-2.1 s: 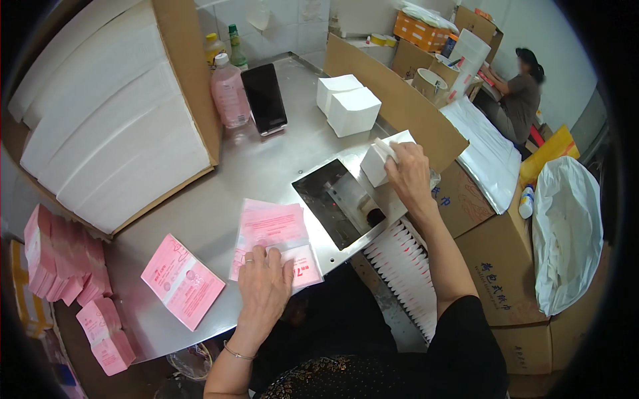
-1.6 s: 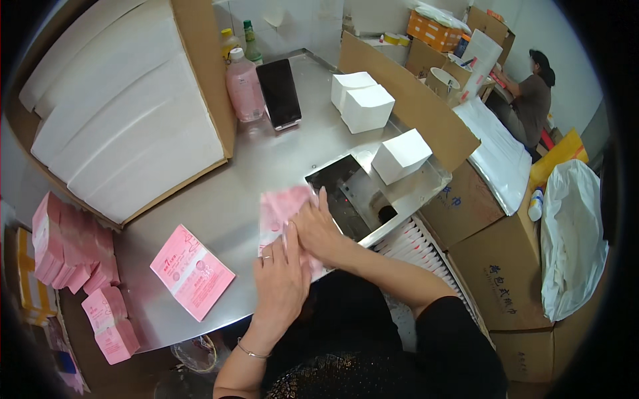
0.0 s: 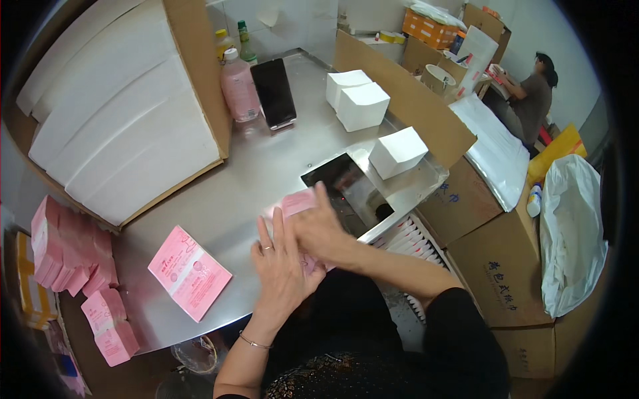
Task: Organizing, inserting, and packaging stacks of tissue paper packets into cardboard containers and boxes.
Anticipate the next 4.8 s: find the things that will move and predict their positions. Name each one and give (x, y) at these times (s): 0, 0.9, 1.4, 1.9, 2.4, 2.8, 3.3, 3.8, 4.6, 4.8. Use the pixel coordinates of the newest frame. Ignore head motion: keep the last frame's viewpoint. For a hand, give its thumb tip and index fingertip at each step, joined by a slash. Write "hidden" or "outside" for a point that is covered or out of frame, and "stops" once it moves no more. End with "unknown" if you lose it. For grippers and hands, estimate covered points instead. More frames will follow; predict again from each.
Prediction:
pink tissue wrapper: hidden (301, 227) (336, 201) (362, 199) hidden hidden hidden hidden hidden hidden
pink tissue wrapper: hidden hidden hidden (225, 248) (291, 222) hidden hidden hidden hidden hidden
pink tissue wrapper: hidden hidden hidden hidden hidden (291, 237) (304, 232) (332, 203) hidden hidden
folded white tissues: hidden hidden hidden hidden hidden (395, 152) (309, 259) hidden hidden hidden
left hand: (311, 261)/(288, 225) (302, 270)/(294, 240) (270, 297)/(273, 290) (235, 282)/(236, 268) (314, 263)/(289, 230) (303, 257)/(286, 233) (306, 271)/(296, 232) (272, 297)/(273, 283) (303, 280)/(291, 249) (314, 268)/(288, 232)
right hand: (298, 248)/(294, 239) (330, 259)/(318, 248) (348, 206)/(347, 203) (398, 154)/(398, 149) (300, 251)/(296, 243) (389, 159)/(394, 156) (321, 271)/(307, 258) (347, 207)/(350, 208) (319, 272)/(307, 259) (295, 253)/(293, 242)

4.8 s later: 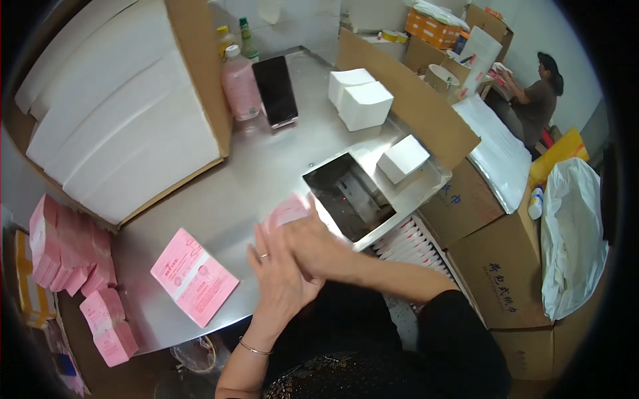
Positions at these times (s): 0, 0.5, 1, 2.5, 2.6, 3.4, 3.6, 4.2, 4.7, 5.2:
pink tissue wrapper: hidden (285, 239) (306, 234) hidden hidden hidden hidden hidden hidden hidden
pink tissue wrapper: hidden hidden hidden hidden hidden (292, 239) (308, 246) (328, 199) (362, 195) hidden
pink tissue wrapper: hidden hidden hidden hidden hidden hidden hidden (195, 284) (199, 279) (295, 240)
folded white tissues: hidden (390, 158) (307, 252) hidden hidden hidden hidden hidden hidden hidden
folded white tissues: hidden hidden hidden hidden hidden hidden hidden hidden (388, 162) (295, 254)
left hand: (314, 269)/(287, 233) (300, 261)/(277, 240) (308, 275)/(297, 237) (299, 275)/(281, 235) (307, 274)/(289, 232) (305, 260)/(284, 243) (303, 272)/(296, 253) (287, 292)/(289, 264) (199, 298)/(197, 285) (309, 279)/(293, 241)
right hand: (295, 254)/(293, 242) (391, 166)/(395, 168) (313, 265)/(302, 251) (315, 290)/(303, 278) (311, 277)/(302, 266) (392, 171)/(393, 172) (385, 180)/(379, 163) (328, 206)/(327, 199) (391, 170)/(395, 172) (306, 268)/(294, 250)

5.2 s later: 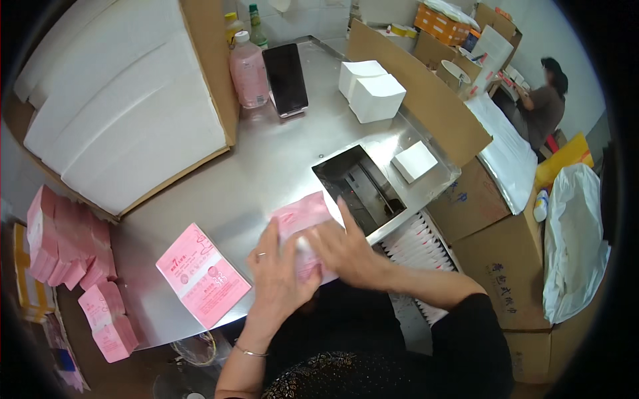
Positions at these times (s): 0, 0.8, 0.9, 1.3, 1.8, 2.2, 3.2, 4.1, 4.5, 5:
pink tissue wrapper: (204, 275) (302, 237) (303, 238) (308, 235) (307, 207) (352, 190) hidden hidden hidden hidden
pink tissue wrapper: hidden (201, 275) (201, 275) (201, 275) (201, 275) (201, 275) (303, 227) hidden hidden hidden
pink tissue wrapper: hidden hidden hidden hidden hidden hidden (201, 278) (298, 227) stops
thin pile of white tissues: hidden hidden hidden hidden (410, 164) (410, 164) (410, 164) (423, 75) (359, 72) hidden
double stack of white tissues: (371, 91) (371, 91) (371, 91) (371, 91) (371, 91) (371, 91) (371, 91) (371, 91) (361, 95) (397, 146)
left hand: (317, 273)/(303, 233) (317, 256)/(303, 235) (322, 259)/(300, 240) (317, 255)/(295, 236) (318, 270)/(310, 226) (254, 299)/(258, 289) (310, 269)/(297, 244) (310, 254)/(295, 236) (308, 257)/(293, 238) (304, 256)/(292, 234)
right hand: (315, 261)/(304, 243) (406, 166)/(409, 169) (406, 166)/(410, 169) (410, 168)/(410, 161) (315, 222)/(311, 212) (366, 192)/(364, 187) (328, 249)/(317, 237) (418, 89)/(417, 87) (359, 66)/(368, 73) (378, 103)/(383, 113)

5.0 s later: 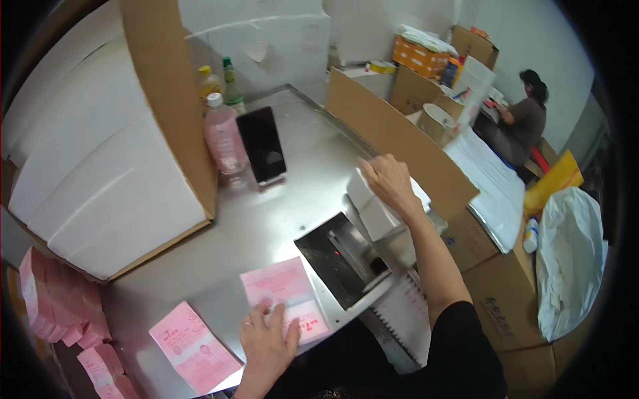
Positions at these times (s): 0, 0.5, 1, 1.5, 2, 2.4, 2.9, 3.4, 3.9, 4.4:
pink tissue wrapper: (285, 301) (286, 306) (292, 308) (294, 276) (363, 255) hidden hidden hidden hidden hidden
left hand: (294, 324)/(281, 306) (295, 320)/(281, 306) (298, 322)/(288, 310) (305, 332)/(292, 299) (295, 345)/(300, 328) (309, 327)/(299, 315) (301, 323)/(298, 309) (406, 383)/(420, 376) outside/(465, 388) outside/(467, 373)
right hand: (363, 161)/(369, 169) (403, 198)/(415, 180) (398, 211)/(397, 197) (297, 284)/(292, 270) (405, 330)/(413, 311) (447, 368)/(478, 354) (477, 382)/(495, 381) (459, 394)/(474, 397) (460, 394)/(477, 396) (463, 392)/(479, 394)

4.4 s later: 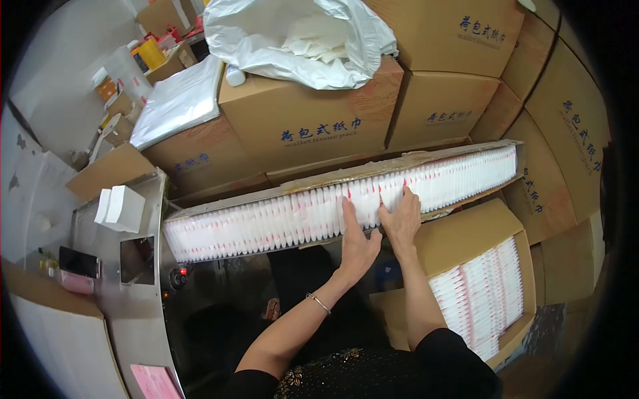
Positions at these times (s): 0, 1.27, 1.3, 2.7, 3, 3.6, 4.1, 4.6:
row of tissue packets: (351, 205) (333, 207) (332, 207) (321, 202) (321, 202) (506, 287) (502, 289) (502, 291)
left hand: (374, 231)/(341, 199) (292, 230)/(262, 218) (289, 231)/(259, 217) (268, 212)/(239, 197) (271, 215)/(243, 200) (495, 269)/(505, 223) (480, 272)/(491, 251) (411, 199)/(384, 174)
right hand: (385, 205)/(405, 187) (385, 199)/(407, 183) (385, 199)/(405, 183) (351, 201)/(384, 177) (355, 204)/(379, 184) (501, 317)/(513, 326) (494, 312)/(509, 306) (436, 215)/(439, 204)

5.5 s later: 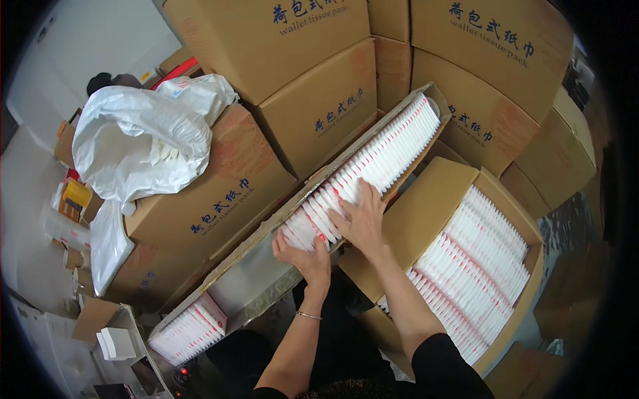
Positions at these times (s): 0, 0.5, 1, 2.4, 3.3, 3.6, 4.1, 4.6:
row of tissue packets: (334, 202) (328, 208) (337, 200) (480, 212) (505, 222) (505, 222) (505, 222) hidden
short row of tissue packets: (412, 127) (412, 127) (412, 127) (412, 127) (412, 127) (402, 141) (306, 239) (297, 240)
roll of clear tape: (433, 106) (433, 106) (433, 106) (433, 106) (433, 106) (433, 110) (354, 194) (334, 210)
left hand: (315, 239)/(278, 231) (312, 242)/(270, 236) (311, 246)/(268, 241) (449, 217)/(432, 177) (444, 213)/(442, 187) (386, 175)/(372, 173) (308, 276)/(269, 257) (283, 278)/(246, 267)
right hand: (333, 212)/(343, 201) (366, 167)/(377, 157) (382, 164)/(379, 159) (506, 229)/(524, 215) (458, 156)/(476, 142) (414, 112)/(425, 114) (319, 213)/(341, 185) (320, 191)/(327, 186)

